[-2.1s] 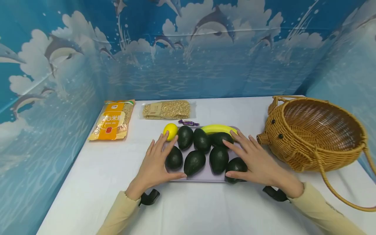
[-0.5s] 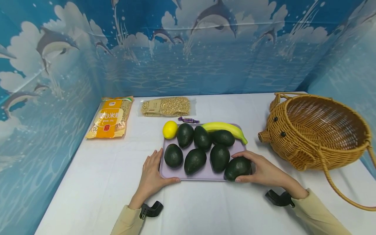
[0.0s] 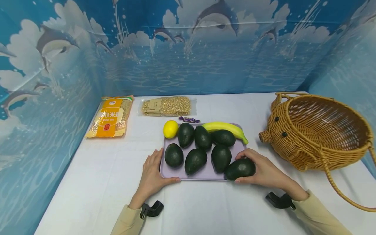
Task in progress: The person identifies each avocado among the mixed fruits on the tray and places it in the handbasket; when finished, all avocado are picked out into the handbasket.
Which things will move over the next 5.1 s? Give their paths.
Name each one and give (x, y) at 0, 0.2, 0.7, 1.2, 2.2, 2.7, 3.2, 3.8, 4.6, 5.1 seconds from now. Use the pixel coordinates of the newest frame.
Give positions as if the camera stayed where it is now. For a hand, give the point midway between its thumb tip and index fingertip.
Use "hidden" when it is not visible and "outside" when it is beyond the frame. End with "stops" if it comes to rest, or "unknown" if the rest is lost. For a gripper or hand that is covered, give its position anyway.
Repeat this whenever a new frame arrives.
dark green avocado: (240, 168) (243, 168) (247, 162) (251, 154) (287, 125) (317, 115) (330, 110) (326, 109) (321, 111) (293, 118)
right hand: (242, 171) (244, 169) (247, 165) (252, 156) (288, 125) (320, 111) (331, 105) (330, 104) (328, 106) (325, 111)

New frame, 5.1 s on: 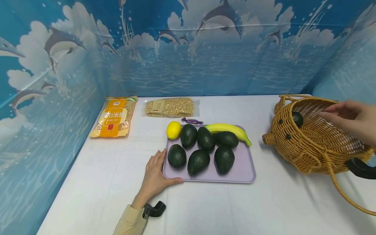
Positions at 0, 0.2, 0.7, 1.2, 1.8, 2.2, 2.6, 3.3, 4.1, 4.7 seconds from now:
right hand: (329, 114) (322, 120) (282, 138) (244, 148) (229, 153) (226, 153) (223, 155) (225, 158) (229, 158) (232, 152)

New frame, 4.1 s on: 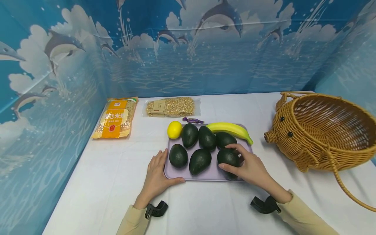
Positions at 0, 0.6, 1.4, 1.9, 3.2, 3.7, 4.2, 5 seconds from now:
dark green avocado: (229, 161) (231, 157) (241, 149) (261, 141) (321, 122) (335, 115) (333, 111) (327, 110)
right hand: (230, 157) (233, 151) (244, 144) (264, 135) (331, 116) (342, 109) (340, 100) (335, 98)

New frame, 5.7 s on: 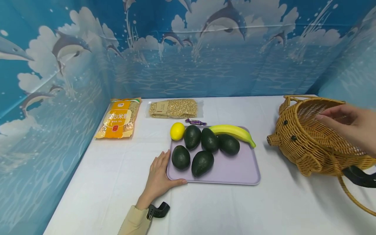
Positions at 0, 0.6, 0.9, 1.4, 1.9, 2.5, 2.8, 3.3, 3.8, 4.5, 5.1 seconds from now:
dark green avocado: (229, 144) (229, 144) (229, 144) (229, 144) (228, 143) (229, 145) (230, 146) (232, 149) (234, 152) (240, 151) (249, 139)
right hand: (325, 117) (274, 138) (253, 138) (235, 139) (230, 141) (230, 143) (231, 146) (233, 148) (236, 151) (241, 150) (249, 139)

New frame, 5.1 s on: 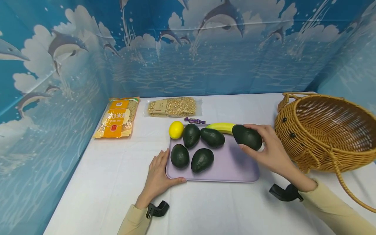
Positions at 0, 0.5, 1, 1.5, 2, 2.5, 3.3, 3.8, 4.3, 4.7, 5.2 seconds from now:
dark green avocado: (247, 137) (261, 128) (286, 119) (315, 111) (331, 107) (334, 105) (336, 109) (308, 126) stops
right hand: (248, 137) (263, 128) (287, 119) (320, 108) (338, 105) (345, 98) (346, 97) (346, 99) (306, 119) (260, 133) (230, 136)

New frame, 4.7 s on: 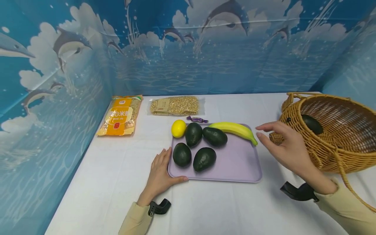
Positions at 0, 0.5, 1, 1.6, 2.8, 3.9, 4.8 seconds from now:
dark green avocado: (216, 136) (216, 136) (215, 137) (216, 137) (220, 140) (229, 134) (257, 123)
right hand: (264, 133) (233, 135) (221, 135) (219, 136) (223, 140) (233, 133) (261, 123)

